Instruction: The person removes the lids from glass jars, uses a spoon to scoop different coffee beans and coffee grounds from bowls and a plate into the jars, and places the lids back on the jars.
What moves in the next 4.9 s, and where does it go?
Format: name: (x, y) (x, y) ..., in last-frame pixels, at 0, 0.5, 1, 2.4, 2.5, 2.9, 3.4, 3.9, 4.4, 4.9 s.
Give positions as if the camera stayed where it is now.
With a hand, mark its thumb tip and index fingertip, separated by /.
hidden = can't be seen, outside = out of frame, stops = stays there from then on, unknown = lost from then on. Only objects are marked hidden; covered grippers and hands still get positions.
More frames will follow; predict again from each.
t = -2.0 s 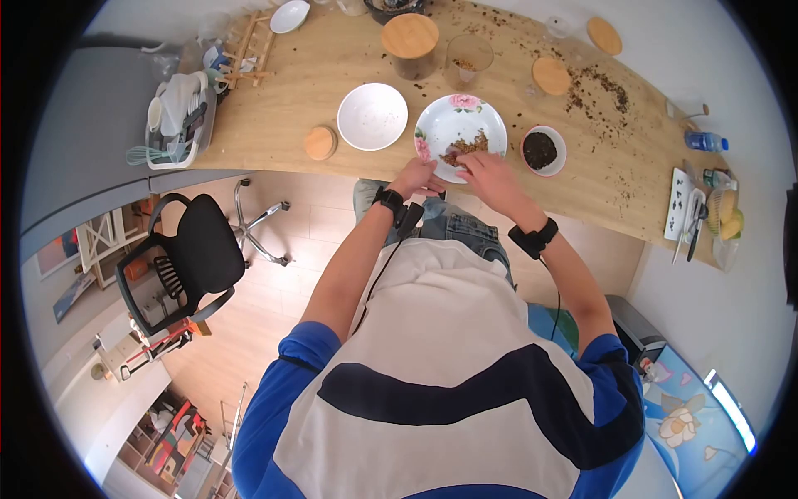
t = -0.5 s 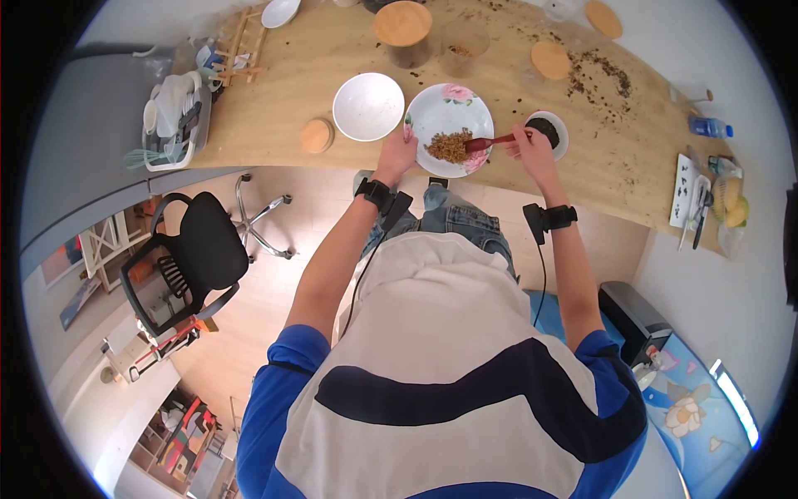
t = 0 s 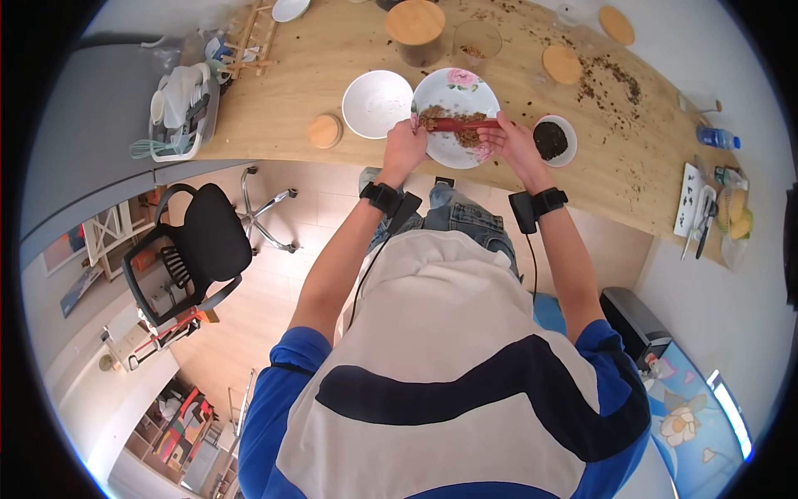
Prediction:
red-brown wooden spoon: (464, 125) (460, 123) (491, 105) (498, 120) (501, 130) (486, 122) (483, 146) (507, 142) (474, 139) (486, 133)
left hand: (421, 127)/(418, 130) (421, 130)/(421, 134) (429, 141)/(432, 144) (432, 139)/(434, 143) (431, 139)/(432, 143) (432, 138)/(434, 142) (432, 138)/(434, 142) (423, 132)/(414, 134) (423, 134)/(423, 141) (424, 127)/(423, 137)
right hand: (500, 114)/(487, 122) (500, 115)/(484, 121) (536, 105)/(518, 108) (504, 140)/(508, 127) (504, 143)/(509, 131) (493, 145)/(494, 131) (490, 160)/(492, 147) (524, 134)/(523, 140) (503, 127)/(492, 136) (494, 154)/(492, 137)

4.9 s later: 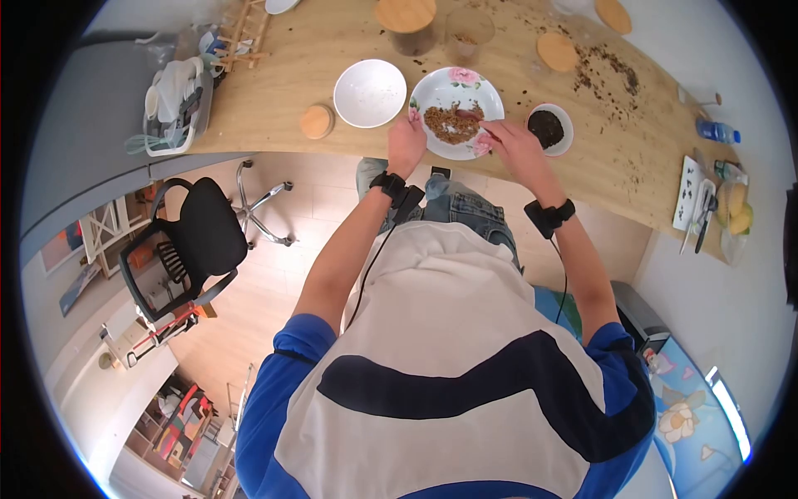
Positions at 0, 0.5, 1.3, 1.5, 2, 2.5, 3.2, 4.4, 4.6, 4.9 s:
red-brown wooden spoon: (479, 121) (465, 127) (461, 116) (462, 113) (482, 117) (504, 108) (470, 124) (484, 88) (508, 57) (507, 30)
left hand: (417, 116)/(416, 126) (414, 110)/(410, 118) (410, 106)/(410, 109) (409, 106)/(408, 108) (409, 102)/(408, 105) (409, 100)/(407, 106) (414, 97)/(408, 106) (409, 107)/(409, 110) (413, 106)/(415, 111) (413, 108)/(417, 112)
right hand: (487, 141)/(485, 125) (478, 154)/(472, 135) (475, 139)/(472, 122) (474, 136)/(470, 119) (493, 140)/(488, 124) (511, 115)/(512, 110) (498, 113)/(488, 122) (530, 90)/(513, 91) (554, 68)/(535, 67) (547, 37)/(533, 36)

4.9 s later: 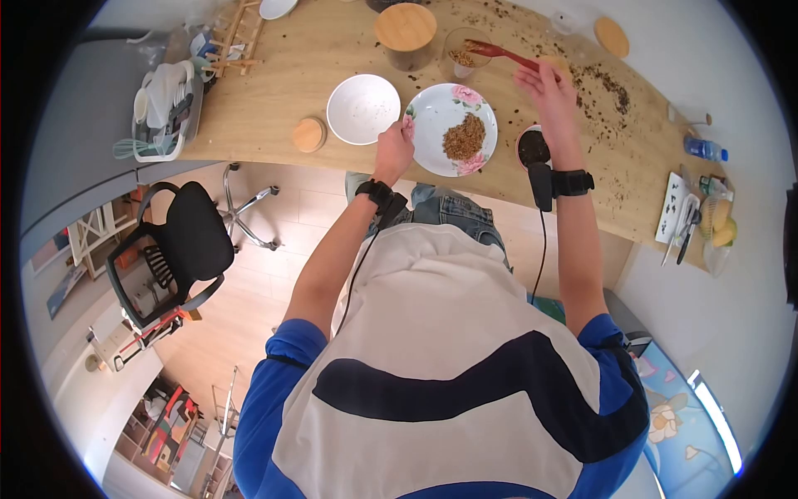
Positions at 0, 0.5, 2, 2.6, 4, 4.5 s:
red-brown wooden spoon: (506, 54) (511, 110) (476, 146) (463, 151) (470, 154) (481, 139)
right hand: (546, 64)/(531, 61) (526, 130)/(529, 121) (479, 161)/(480, 147) (474, 172)/(472, 155) (480, 172)/(480, 157) (491, 158)/(492, 145)

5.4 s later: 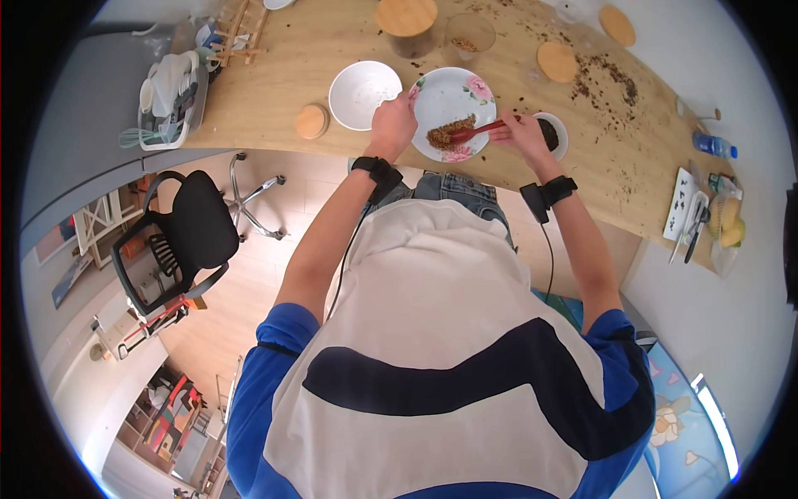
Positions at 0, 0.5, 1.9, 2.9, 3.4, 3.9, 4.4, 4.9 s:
red-brown wooden spoon: (478, 130) (450, 111) (505, 37) (479, 111) (464, 128) (463, 148) (460, 141) (488, 119)
right hand: (503, 110)/(495, 123) (487, 98)/(476, 107) (541, 44)/(528, 44) (486, 142)/(488, 123) (473, 158)/(472, 138) (476, 177)/(472, 158) (474, 174)/(471, 153) (493, 147)/(495, 131)

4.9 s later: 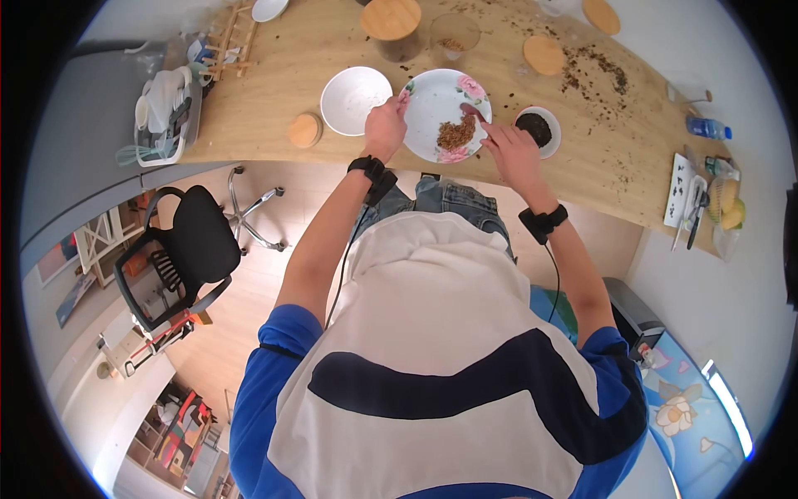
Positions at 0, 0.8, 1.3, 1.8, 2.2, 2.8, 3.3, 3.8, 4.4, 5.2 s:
red-brown wooden spoon: (479, 116) (495, 127) (454, 127) (448, 112) (467, 111) (494, 40) (514, 84) (481, 125) (459, 125) (477, 122)
right hand: (485, 143)/(487, 127) (508, 125)/(510, 126) (489, 116)/(478, 125) (488, 108)/(473, 114) (508, 110)/(492, 114) (541, 49)/(522, 49) (536, 104)/(535, 96) (491, 149)/(493, 132) (470, 153)/(470, 136) (483, 144)/(484, 129)

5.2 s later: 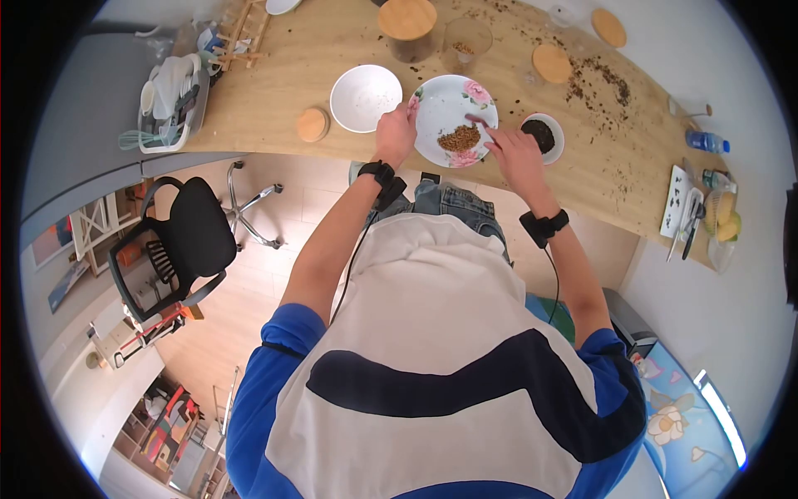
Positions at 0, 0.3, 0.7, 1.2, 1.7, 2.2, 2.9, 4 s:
red-brown wooden spoon: (485, 125) (503, 129) (473, 140) (454, 118) (488, 106) (506, 44) (489, 126) (479, 131)
right hand: (490, 146)/(491, 133) (508, 132)/(513, 131) (503, 127)/(493, 138) (494, 117)/(480, 122) (531, 108)/(515, 111) (548, 54)/(533, 55) (496, 153)/(499, 139) (482, 157)/(486, 142)

